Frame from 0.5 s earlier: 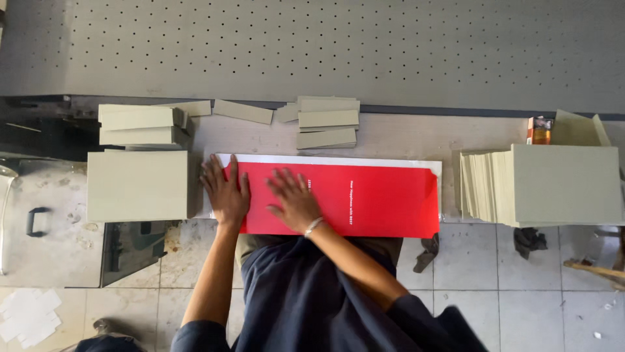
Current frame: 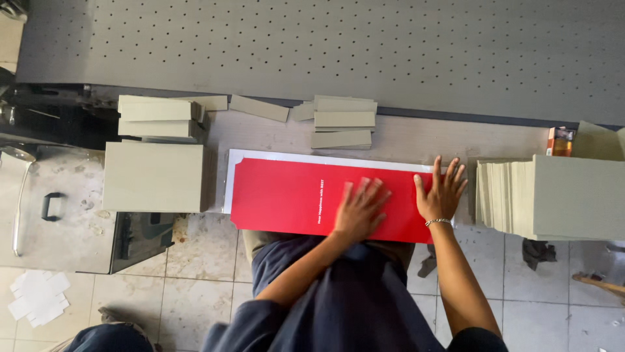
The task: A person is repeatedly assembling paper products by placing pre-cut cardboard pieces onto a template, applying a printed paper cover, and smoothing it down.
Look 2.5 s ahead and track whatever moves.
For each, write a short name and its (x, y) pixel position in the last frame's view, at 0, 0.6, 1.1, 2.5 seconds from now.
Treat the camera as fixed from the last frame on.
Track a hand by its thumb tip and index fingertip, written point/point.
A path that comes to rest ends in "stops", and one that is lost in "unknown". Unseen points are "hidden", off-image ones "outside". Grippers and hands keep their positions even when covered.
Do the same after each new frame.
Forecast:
red printed paper cover with cardboard backing: (334, 200) (341, 201) (343, 201) (336, 48)
left hand: (386, 214)/(391, 192) (265, 173)/(254, 153) (328, 227)/(332, 197) (299, 66)/(281, 34)
right hand: (415, 177)/(439, 157) (271, 195)/(270, 173) (356, 228)/(366, 193) (430, 66)/(430, 70)

